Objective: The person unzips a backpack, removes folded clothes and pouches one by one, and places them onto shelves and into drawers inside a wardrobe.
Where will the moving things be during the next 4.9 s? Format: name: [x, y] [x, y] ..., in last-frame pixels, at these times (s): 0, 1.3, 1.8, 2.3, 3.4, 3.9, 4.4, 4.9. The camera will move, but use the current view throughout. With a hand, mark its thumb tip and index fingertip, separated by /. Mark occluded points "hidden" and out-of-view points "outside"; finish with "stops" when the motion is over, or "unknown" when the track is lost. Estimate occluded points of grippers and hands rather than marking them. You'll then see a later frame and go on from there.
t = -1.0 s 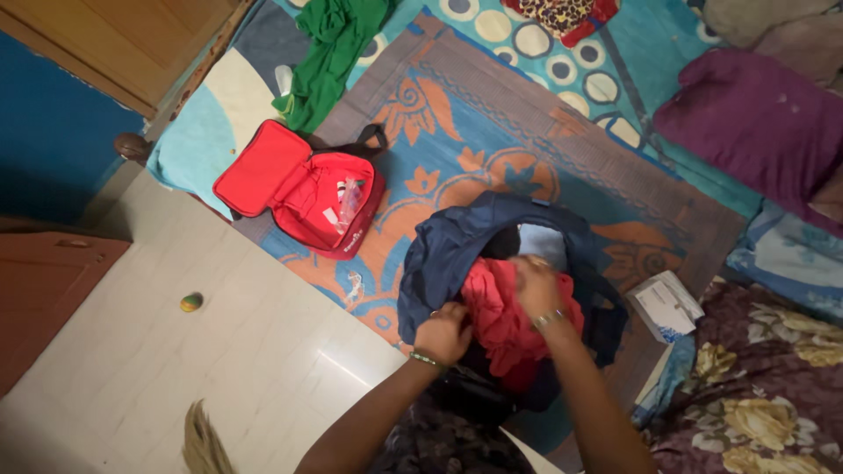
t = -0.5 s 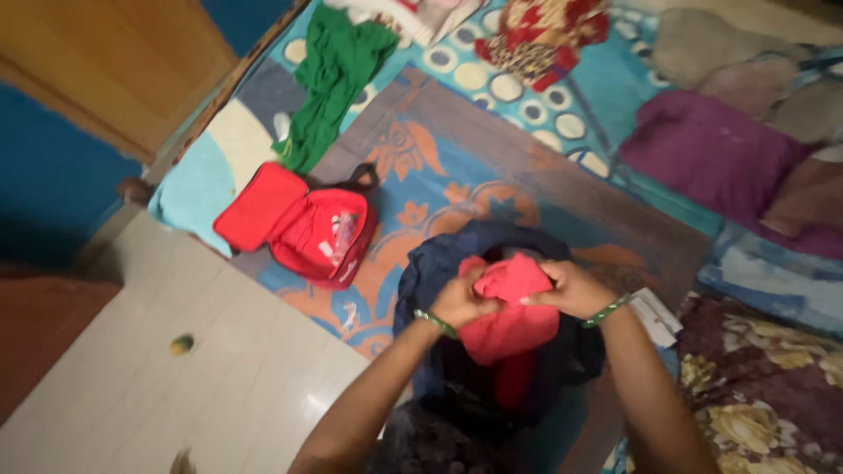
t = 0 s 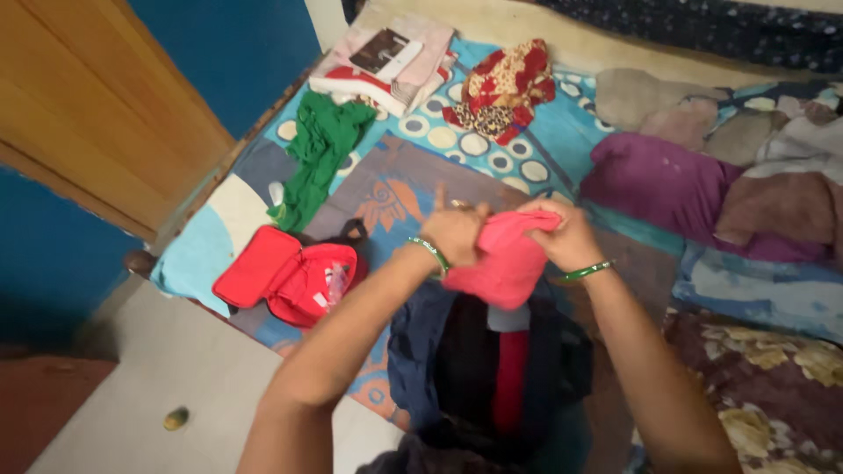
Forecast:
folded coral-red garment: [503, 259] [467, 353] [482, 440] outside hidden hidden hidden hidden
left hand: [499, 269]/[487, 216] [433, 363]/[426, 341] [456, 401]/[490, 423] outside unknown
right hand: [531, 236]/[523, 218] [456, 393]/[456, 356] [487, 469]/[476, 427] outside unknown

